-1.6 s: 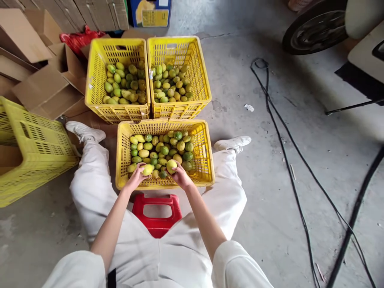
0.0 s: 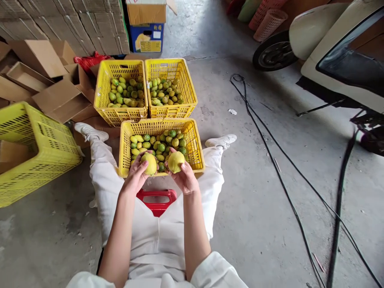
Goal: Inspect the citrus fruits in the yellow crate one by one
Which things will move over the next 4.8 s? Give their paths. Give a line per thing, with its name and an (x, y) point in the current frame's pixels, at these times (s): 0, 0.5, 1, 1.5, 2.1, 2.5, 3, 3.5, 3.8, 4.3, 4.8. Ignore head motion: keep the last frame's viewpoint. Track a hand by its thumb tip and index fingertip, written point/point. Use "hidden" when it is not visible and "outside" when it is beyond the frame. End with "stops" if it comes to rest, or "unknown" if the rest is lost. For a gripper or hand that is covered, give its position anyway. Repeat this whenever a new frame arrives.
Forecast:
left hand: (149, 161)/(150, 154) (143, 159)/(149, 153) (139, 159)/(145, 151) (146, 163)/(148, 158) (150, 164)/(148, 151) (147, 162)/(147, 152) (136, 154)/(146, 155) (148, 162)/(148, 157) (147, 161)/(150, 149) (143, 158)/(149, 148) (153, 163)/(147, 148)
right hand: (180, 162)/(175, 153) (182, 165)/(181, 151) (184, 159)/(180, 154) (176, 162)/(174, 157) (179, 167)/(175, 153) (184, 162)/(180, 148) (188, 155)/(178, 154) (182, 164)/(182, 155) (186, 161)/(178, 150) (184, 159)/(178, 152) (187, 163)/(180, 151)

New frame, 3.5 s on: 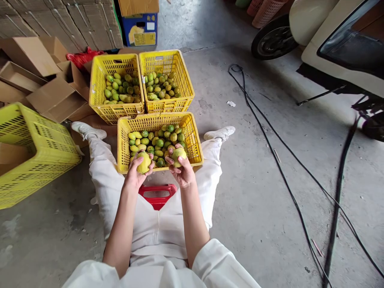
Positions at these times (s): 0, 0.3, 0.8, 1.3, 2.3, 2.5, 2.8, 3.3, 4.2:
yellow-green lemon: (179, 157) (170, 154) (174, 155) (178, 157) (174, 153) (173, 151) (174, 155) (176, 151) (174, 160)
left hand: (143, 157)/(144, 152) (143, 156)/(146, 144) (139, 153)/(145, 143) (148, 158)/(143, 143) (140, 154)/(147, 148) (142, 154)/(145, 149) (139, 153)/(143, 150) (140, 154)/(141, 142) (143, 153)/(146, 144)
right hand: (178, 157)/(178, 148) (182, 153)/(173, 143) (179, 152)/(174, 145) (183, 155)/(176, 144) (180, 150)/(175, 143) (181, 150)/(174, 141) (176, 152)/(173, 147) (180, 152)/(175, 142) (176, 152)/(173, 150)

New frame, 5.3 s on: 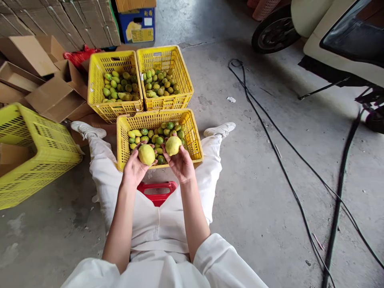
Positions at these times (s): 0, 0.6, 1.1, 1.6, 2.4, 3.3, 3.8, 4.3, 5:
large yellow lemon: (146, 154) (144, 153) (147, 155) (148, 155) (143, 160) (142, 152) (140, 156) (141, 160) (142, 159)
yellow-green lemon: (173, 146) (171, 146) (175, 149) (177, 152) (176, 154) (173, 150) (176, 152) (171, 155) (172, 152)
right hand: (180, 146)/(175, 136) (179, 149)/(176, 134) (182, 146)/(177, 139) (181, 150)/(175, 144) (178, 148)/(175, 144) (183, 146)/(175, 139) (181, 146)/(176, 139) (172, 152)/(168, 144) (169, 149)/(170, 142)

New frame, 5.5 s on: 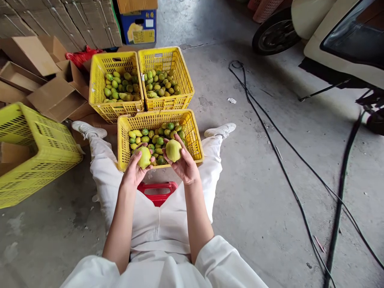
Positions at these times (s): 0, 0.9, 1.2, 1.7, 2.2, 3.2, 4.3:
large yellow lemon: (143, 157) (139, 158) (146, 162) (135, 156) (139, 152) (140, 148) (135, 147)
yellow-green lemon: (173, 150) (174, 147) (166, 157) (173, 153) (175, 147) (180, 149) (172, 150)
left hand: (143, 151)/(146, 146) (140, 151)/(139, 149) (138, 152)/(145, 154) (133, 148)/(137, 147) (136, 150)/(137, 143) (138, 146)/(140, 138) (128, 143)/(136, 139)
right hand: (180, 149)/(175, 136) (178, 150)/(175, 141) (169, 149)/(167, 150) (176, 145)/(169, 145) (183, 146)/(178, 140) (182, 148)/(182, 139) (179, 146)/(175, 140)

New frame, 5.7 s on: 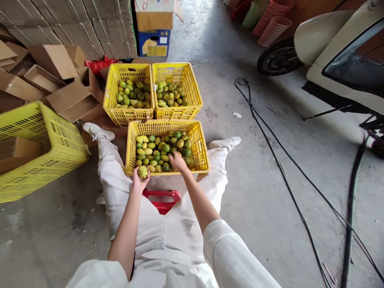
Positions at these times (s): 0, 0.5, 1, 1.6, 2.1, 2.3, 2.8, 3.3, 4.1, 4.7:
large yellow lemon: (143, 172) (132, 112) hidden hidden hidden hidden hidden hidden hidden hidden
small pale yellow lemon: hidden hidden hidden hidden hidden hidden (152, 158) (158, 165) (162, 163) (154, 167)
dull green lemon with pale patch: hidden hidden hidden hidden hidden hidden (178, 154) (180, 161) (188, 161) (182, 168)
left hand: (140, 167)/(144, 166) (119, 104)/(127, 104) (142, 138)/(142, 141) (147, 171)/(145, 167) (147, 174)/(147, 167) (149, 171)/(149, 165) (149, 151)/(153, 153) (159, 157)/(160, 159) (159, 156)/(161, 155) (156, 161)/(151, 158)
right hand: (167, 150)/(167, 151) (169, 170)/(169, 176) (170, 170)/(170, 175) (181, 164)/(181, 161) (184, 164)/(184, 158) (185, 165)/(185, 158) (174, 158)/(178, 149) (181, 163)/(182, 151) (189, 159)/(190, 152) (187, 156)/(183, 159)

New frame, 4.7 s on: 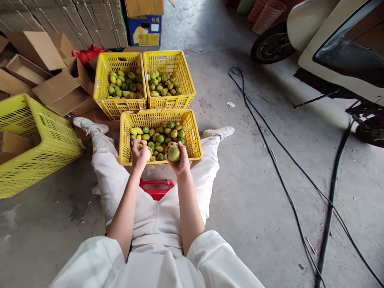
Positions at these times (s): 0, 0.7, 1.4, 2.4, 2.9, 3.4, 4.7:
small pale yellow lemon: (146, 153) (144, 152) (147, 149) (141, 145) (139, 149) stops
dull green lemon with pale patch: (174, 154) (174, 156) (174, 154) (178, 158) (183, 152) (178, 148) (184, 150)
left hand: (148, 147)/(143, 144) (145, 144)/(144, 144) (147, 142)/(150, 142) (137, 140)/(140, 136) (140, 138)/(142, 144) (142, 142)/(141, 144) (134, 140)/(141, 141)
right hand: (178, 141)/(174, 144) (178, 145)/(175, 147) (178, 144)/(176, 142) (183, 150)/(181, 152) (190, 146)/(184, 144) (183, 144)/(179, 142) (192, 144)/(185, 141)

